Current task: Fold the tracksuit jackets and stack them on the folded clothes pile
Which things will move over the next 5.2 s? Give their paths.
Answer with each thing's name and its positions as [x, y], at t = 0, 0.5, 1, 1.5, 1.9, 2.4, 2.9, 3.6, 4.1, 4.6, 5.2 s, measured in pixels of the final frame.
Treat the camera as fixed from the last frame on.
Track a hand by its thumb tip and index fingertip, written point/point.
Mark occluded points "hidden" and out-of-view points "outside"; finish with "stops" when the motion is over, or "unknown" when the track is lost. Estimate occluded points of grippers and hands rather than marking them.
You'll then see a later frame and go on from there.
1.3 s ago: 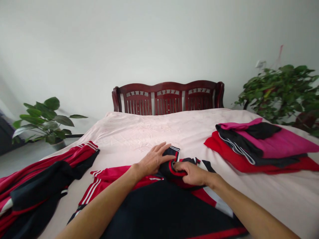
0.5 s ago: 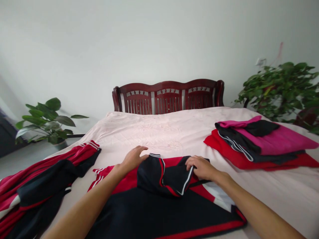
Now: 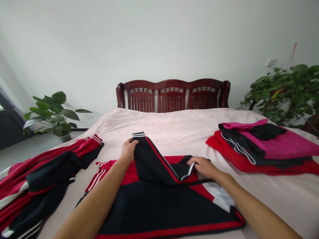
red and navy tracksuit jacket: [165, 190] [162, 187] [159, 188] [158, 189] [159, 192] [156, 190] [160, 192] [159, 191] [160, 191] [159, 193] [160, 194]
left hand: [139, 142]/[139, 139] [104, 160]/[102, 160] [105, 157]/[102, 157] [104, 163]/[100, 167] [142, 174]/[142, 170] [169, 188]/[174, 183] [120, 164]/[122, 159] [103, 166]/[102, 166] [100, 184]/[95, 179] [91, 189]/[90, 180] [91, 186]/[92, 177]
right hand: [197, 166]/[189, 167] [187, 150]/[186, 152] [166, 175]/[164, 174] [173, 187]/[171, 187] [195, 153]/[192, 149] [191, 149]/[191, 152] [172, 167]/[168, 162] [164, 164]/[161, 163] [169, 180]/[171, 162] [175, 186]/[176, 182] [172, 184]/[168, 177]

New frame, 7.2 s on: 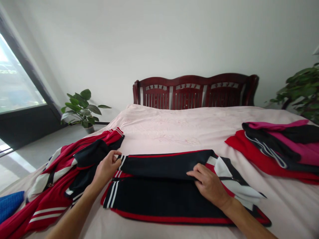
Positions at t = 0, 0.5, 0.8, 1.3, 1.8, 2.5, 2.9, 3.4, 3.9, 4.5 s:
left hand: [120, 160]/[121, 156] [126, 159]/[128, 160] [123, 161]/[125, 162] [143, 172]/[143, 164] [143, 179]/[145, 165] [144, 166]/[146, 162] [148, 168]/[147, 160] [149, 169]/[146, 158] [146, 174]/[145, 161] [137, 172]/[136, 176]
right hand: [200, 178]/[187, 174] [187, 171]/[184, 165] [190, 164]/[192, 155] [177, 177]/[176, 164] [202, 180]/[199, 175] [195, 167]/[189, 163] [192, 178]/[196, 180] [194, 185]/[193, 180] [200, 182]/[198, 183] [198, 176]/[196, 174]

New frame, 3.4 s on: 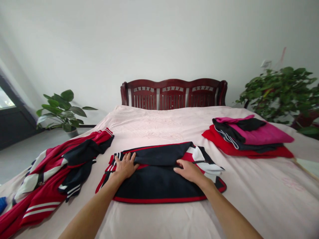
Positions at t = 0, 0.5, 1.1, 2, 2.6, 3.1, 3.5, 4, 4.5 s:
left hand: [139, 161]/[136, 153] [136, 166]/[135, 155] [128, 164]/[127, 168] [129, 165]/[132, 160] [119, 171]/[121, 164] [111, 170]/[110, 165] stops
right hand: [176, 168]/[175, 165] [180, 165]/[179, 167] [179, 162]/[178, 161] [184, 168]/[184, 158] [197, 172]/[192, 165] [230, 170]/[228, 160] [220, 171]/[217, 164] [217, 170]/[216, 167] [217, 169]/[216, 167]

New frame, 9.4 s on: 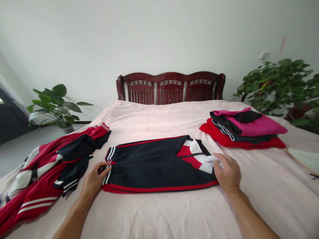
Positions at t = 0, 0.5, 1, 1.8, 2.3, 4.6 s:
left hand: [111, 166]/[108, 165] [128, 169]/[127, 157] [126, 167]/[123, 157] [126, 167]/[124, 158] [126, 167]/[124, 158] [114, 158]/[113, 165]
right hand: [217, 160]/[213, 154] [181, 172]/[177, 162] [183, 170]/[182, 160] [155, 158]/[156, 149] [170, 146]/[170, 144] [148, 163]/[148, 153]

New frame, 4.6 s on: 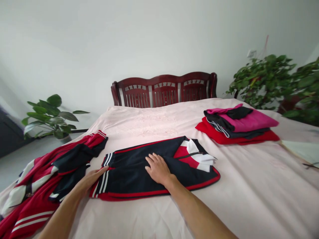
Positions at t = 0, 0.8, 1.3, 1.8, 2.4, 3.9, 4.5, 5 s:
red and navy tracksuit jacket: [157, 169] [160, 165] [175, 165] [180, 163] [180, 164] stops
left hand: [111, 165]/[110, 172] [114, 160]/[115, 157] [153, 143]/[151, 139] [173, 158]/[174, 152] [164, 187]/[171, 176] [147, 139]/[145, 139] [163, 159]/[160, 150] [156, 159]/[156, 157]
right hand: [146, 167]/[146, 157] [127, 153]/[125, 148] [156, 139]/[146, 145] [174, 148]/[170, 145] [171, 158]/[167, 149] [153, 197]/[157, 196] [165, 152]/[168, 143] [166, 152]/[169, 143]

